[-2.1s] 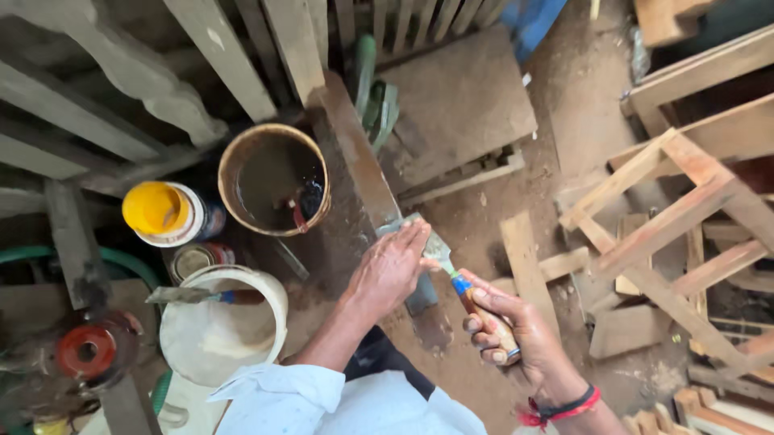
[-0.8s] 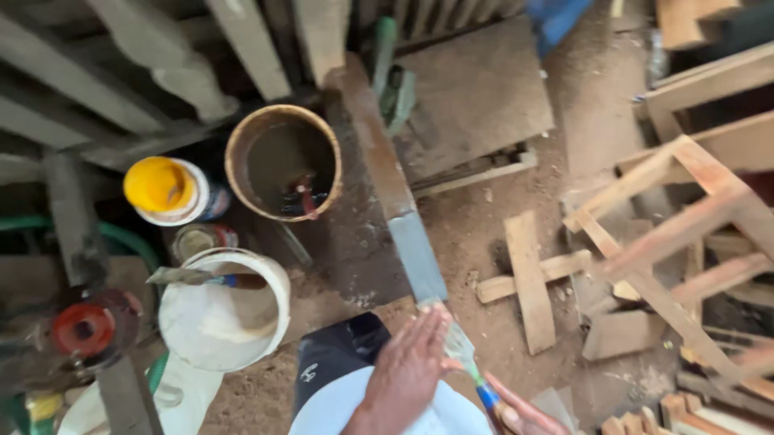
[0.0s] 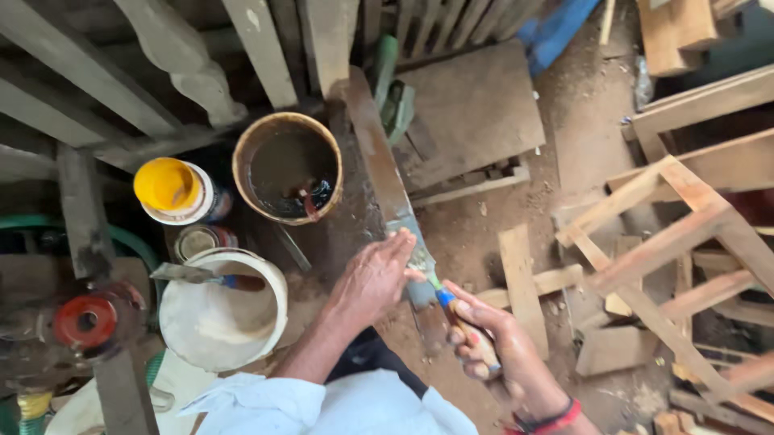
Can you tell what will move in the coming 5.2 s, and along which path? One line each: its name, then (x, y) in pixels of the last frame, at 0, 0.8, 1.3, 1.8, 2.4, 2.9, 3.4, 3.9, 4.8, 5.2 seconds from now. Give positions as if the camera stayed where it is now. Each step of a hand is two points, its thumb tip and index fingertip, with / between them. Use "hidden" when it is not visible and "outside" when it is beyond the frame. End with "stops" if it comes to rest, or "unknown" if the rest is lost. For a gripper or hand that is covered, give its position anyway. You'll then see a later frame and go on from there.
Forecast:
wide chisel with wooden handle and blue band: (437, 285) (470, 373) (471, 367) (466, 361) (465, 359) (469, 364) (484, 400) (480, 394) (439, 306) (435, 289)
left hand: (405, 272)/(406, 236) (442, 345)/(433, 302) (448, 342)/(434, 294) (441, 334)/(430, 291) (442, 338)/(432, 291) (437, 332)/(447, 305) (451, 363)/(457, 316) (445, 364)/(447, 319) (406, 301)/(421, 277) (415, 279)/(413, 245)
right hand: (465, 307)/(446, 287) (476, 346)/(453, 330) (482, 349)/(462, 328) (474, 329)/(455, 309) (491, 374)/(469, 351) (491, 383)/(468, 353) (499, 395)/(475, 366) (498, 394)/(475, 369) (476, 341)/(450, 314) (463, 312)/(441, 296)

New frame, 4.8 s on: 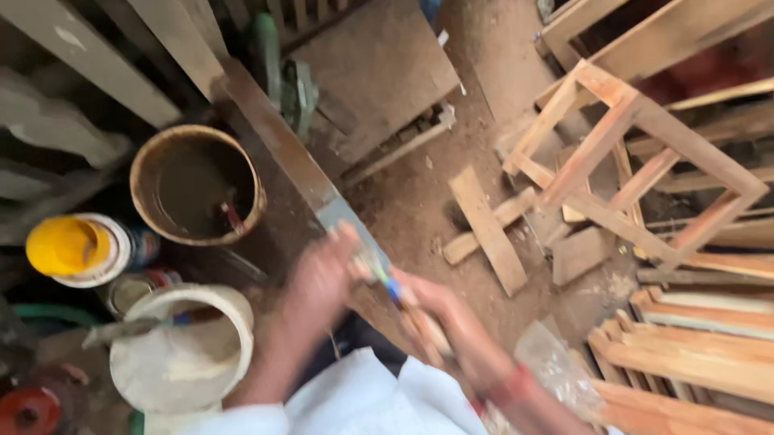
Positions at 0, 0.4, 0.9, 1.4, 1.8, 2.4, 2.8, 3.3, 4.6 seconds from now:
wide chisel with wooden handle and blue band: (385, 278) (376, 262) (381, 267) (386, 280) (420, 336) (417, 327) (406, 320) (385, 295) (405, 302)
left hand: (355, 282)/(363, 254) (356, 258)/(346, 225) (357, 263)/(347, 227) (363, 276)/(353, 243) (388, 315)/(373, 274) (385, 298)/(372, 259) (364, 301)/(365, 266) (352, 285)/(350, 251) (366, 278)/(355, 247)
right hand: (420, 301)/(396, 283) (404, 277)/(384, 267) (407, 291)/(387, 277) (415, 303)/(396, 288) (435, 335)/(417, 315) (422, 305)/(398, 290) (426, 334)/(407, 313) (406, 311)/(388, 288) (421, 297)/(407, 290)

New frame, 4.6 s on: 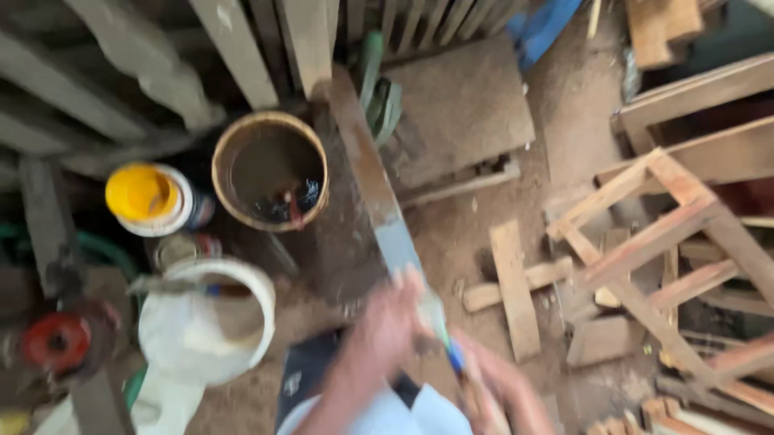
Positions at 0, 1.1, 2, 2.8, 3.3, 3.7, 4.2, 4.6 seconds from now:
wide chisel with wooden handle and blue band: (446, 340) (441, 328) (411, 303) (278, 386) (186, 347) (83, 328) (4, 336) (4, 346)
left hand: (415, 305)/(410, 272) (410, 322)/(412, 293) (340, 277)/(299, 220) (2, 323)/(64, 255) outside outside outside outside
right hand: (464, 338)/(446, 326) (466, 356)/(438, 325) (451, 336)/(418, 296) (357, 396)/(305, 342) (270, 363)/(249, 296) (200, 363)/(176, 269) (132, 337)/(117, 292) (117, 351)/(118, 348)

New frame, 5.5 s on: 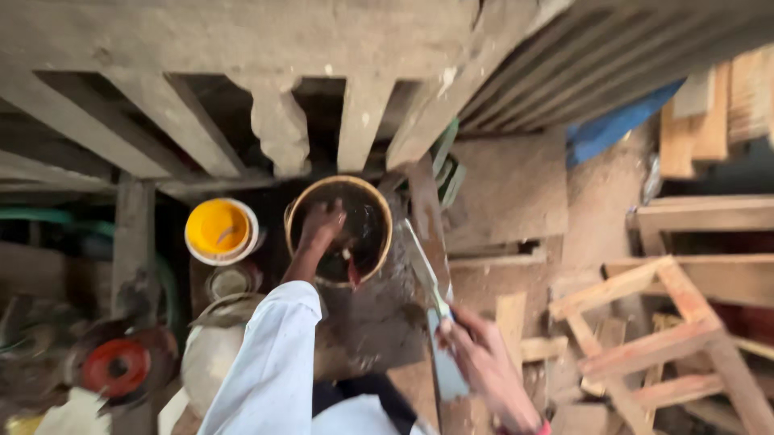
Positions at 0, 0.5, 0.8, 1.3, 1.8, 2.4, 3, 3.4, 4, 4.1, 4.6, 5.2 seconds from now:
wide chisel with wooden handle and blue band: (440, 304) (408, 283) (442, 327) outside outside outside outside outside outside outside outside outside
left hand: (336, 197)/(340, 214) (342, 286)/(354, 238) (332, 274)/(334, 233) (393, 372)/(396, 356) outside outside outside outside outside outside outside outside
right hand: (446, 325)/(435, 306) (431, 319)/(424, 280) (458, 363)/(458, 323) outside outside outside outside outside/(506, 428) outside/(497, 431) outside/(488, 430) outside/(469, 434) outside

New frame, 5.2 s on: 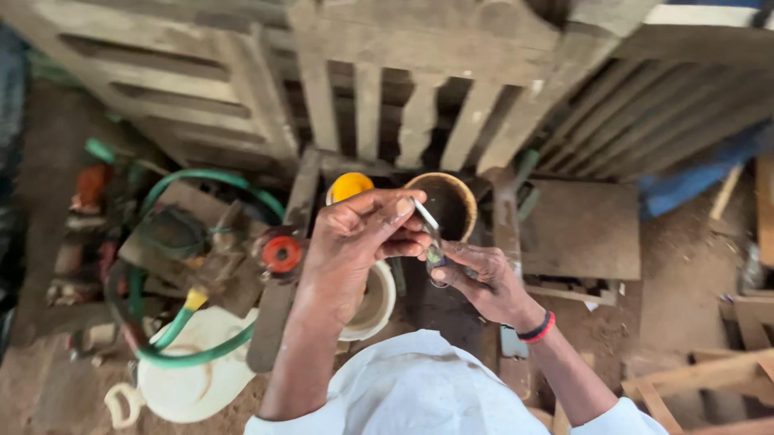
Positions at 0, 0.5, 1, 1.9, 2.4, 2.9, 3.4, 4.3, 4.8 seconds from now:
wide chisel with wooden handle and blue band: (434, 253) (403, 254) (410, 249) (555, 253) (581, 261) (585, 276) (612, 388) (605, 414) (564, 400)
left hand: (401, 202)/(420, 198) (364, 200)/(384, 202) (378, 192)/(381, 213) (504, 211)/(526, 204) (514, 207)/(532, 199) (566, 224)/(570, 200) (460, 224)/(460, 229) (522, 326)/(520, 329) (536, 382)/(543, 347)
right hand: (439, 275)/(432, 246) (409, 276)/(407, 264) (416, 273)/(412, 241) (555, 280)/(557, 238) (575, 284)/(586, 248) (560, 295)/(586, 266) (600, 401)/(622, 382) (597, 429)/(613, 412) (566, 422)/(573, 404)

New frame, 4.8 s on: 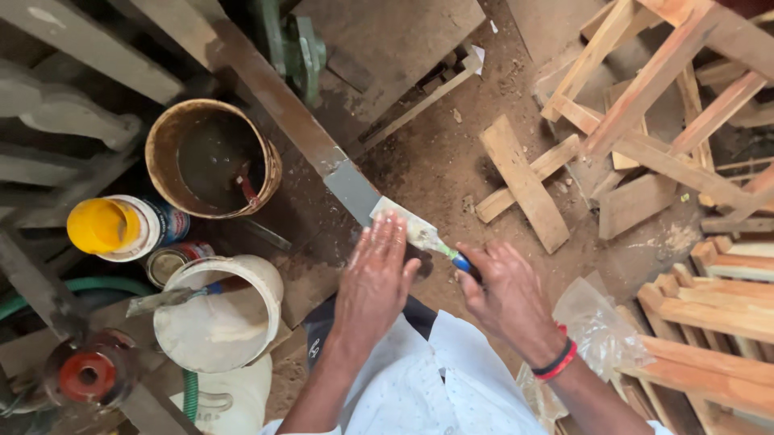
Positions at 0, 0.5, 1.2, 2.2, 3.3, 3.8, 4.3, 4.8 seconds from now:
wide chisel with wooden handle and blue band: (451, 254) (435, 253) (451, 274) (464, 283) (475, 296) (454, 278) (447, 271) (444, 255)
left hand: (414, 261)/(396, 218) (419, 258)/(390, 217) (431, 265)/(407, 224) (438, 265)/(418, 226) (445, 276)/(425, 235) (425, 256)/(404, 218) (418, 261)/(404, 228) (416, 248)/(401, 214)
right hand: (465, 276)/(463, 248) (469, 286)/(448, 253) (479, 283)/(459, 266) (488, 286)/(465, 271) (505, 303)/(484, 288) (478, 280)/(452, 264) (466, 263)/(437, 250) (466, 254)/(442, 236)

